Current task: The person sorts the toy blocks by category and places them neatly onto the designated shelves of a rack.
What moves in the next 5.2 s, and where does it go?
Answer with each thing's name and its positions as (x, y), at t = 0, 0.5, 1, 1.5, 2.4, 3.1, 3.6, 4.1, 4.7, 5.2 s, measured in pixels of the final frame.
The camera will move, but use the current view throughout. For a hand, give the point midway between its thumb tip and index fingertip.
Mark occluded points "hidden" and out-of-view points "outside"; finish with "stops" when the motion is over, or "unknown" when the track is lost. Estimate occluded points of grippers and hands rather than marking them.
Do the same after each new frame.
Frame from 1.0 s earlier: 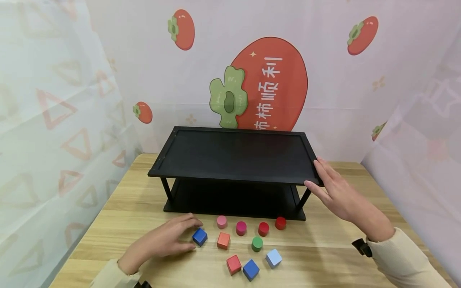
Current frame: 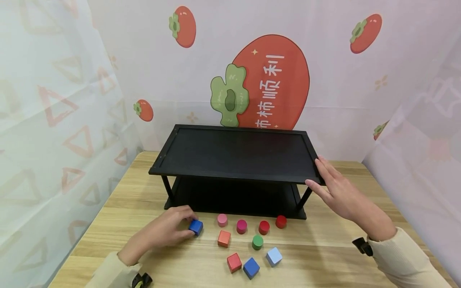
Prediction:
dark blue cube: (196, 227) (186, 204) (184, 197) (186, 195) hidden (186, 195) stops
orange cube: (224, 238) (224, 238) (224, 238) (224, 238) (224, 238) (224, 238) (224, 237) (225, 237) (218, 222) (210, 198)
left hand: (196, 230) (184, 207) (183, 198) (185, 197) (198, 205) (223, 235) (225, 240) (225, 241) (219, 227) (210, 201)

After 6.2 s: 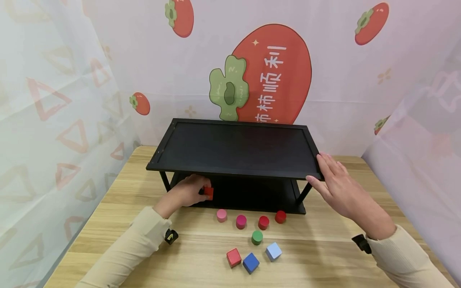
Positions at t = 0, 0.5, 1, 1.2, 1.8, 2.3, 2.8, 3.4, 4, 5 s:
red cube: (233, 257) (233, 257) (233, 257) (233, 257) (234, 258) (233, 257) (232, 230) (228, 197) (232, 193) (235, 195)
left hand: (207, 198) (209, 194) (230, 229) (233, 248) (233, 264) (233, 262) (232, 235) (227, 202) (230, 197) (239, 199)

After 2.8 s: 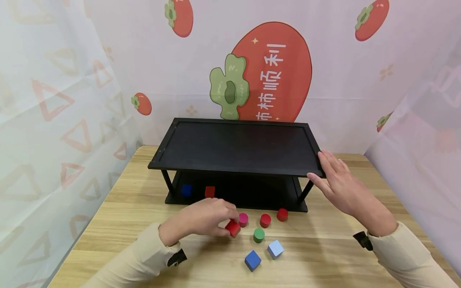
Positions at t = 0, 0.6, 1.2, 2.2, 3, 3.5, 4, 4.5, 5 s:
red cube: (233, 228) (230, 196) (233, 191) stops
dark blue cube: (252, 260) (252, 260) (252, 260) (252, 260) (253, 262) (254, 264) (258, 243) (262, 210) (260, 194)
left hand: (233, 233) (228, 200) (231, 195) (240, 197) (257, 266) (256, 268) (259, 246) (263, 215) (261, 198)

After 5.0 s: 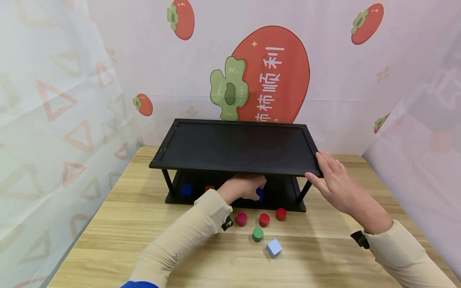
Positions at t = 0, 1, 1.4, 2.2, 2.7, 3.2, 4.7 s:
light blue cube: (274, 248) (274, 248) (274, 248) (274, 248) (283, 229) (285, 201) (282, 196)
left hand: (259, 197) (259, 197) (274, 211) (275, 251) (283, 233) (285, 203) (283, 197)

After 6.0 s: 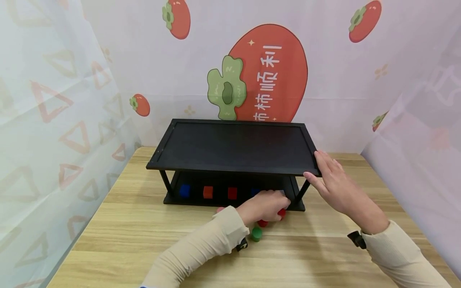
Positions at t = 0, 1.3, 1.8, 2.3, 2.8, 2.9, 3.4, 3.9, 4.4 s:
red cylinder: (282, 214) (224, 207) (188, 188) (165, 158) (165, 152) stops
left hand: (282, 217) (226, 211) (188, 191) (164, 160) (164, 153) (164, 154) (164, 154) (165, 156) (197, 200)

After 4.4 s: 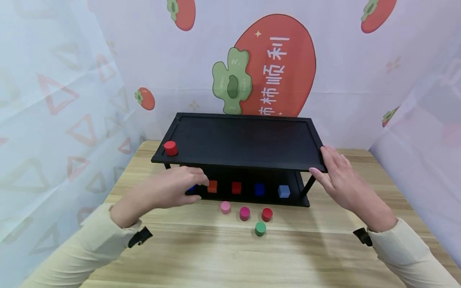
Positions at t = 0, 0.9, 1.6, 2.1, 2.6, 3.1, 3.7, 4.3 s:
light pink cylinder: (225, 207) (226, 206) (221, 202) (212, 195) (201, 157) (200, 150) stops
left hand: (202, 196) (225, 211) (221, 208) (212, 200) (199, 163) (197, 153) (195, 152) (193, 153)

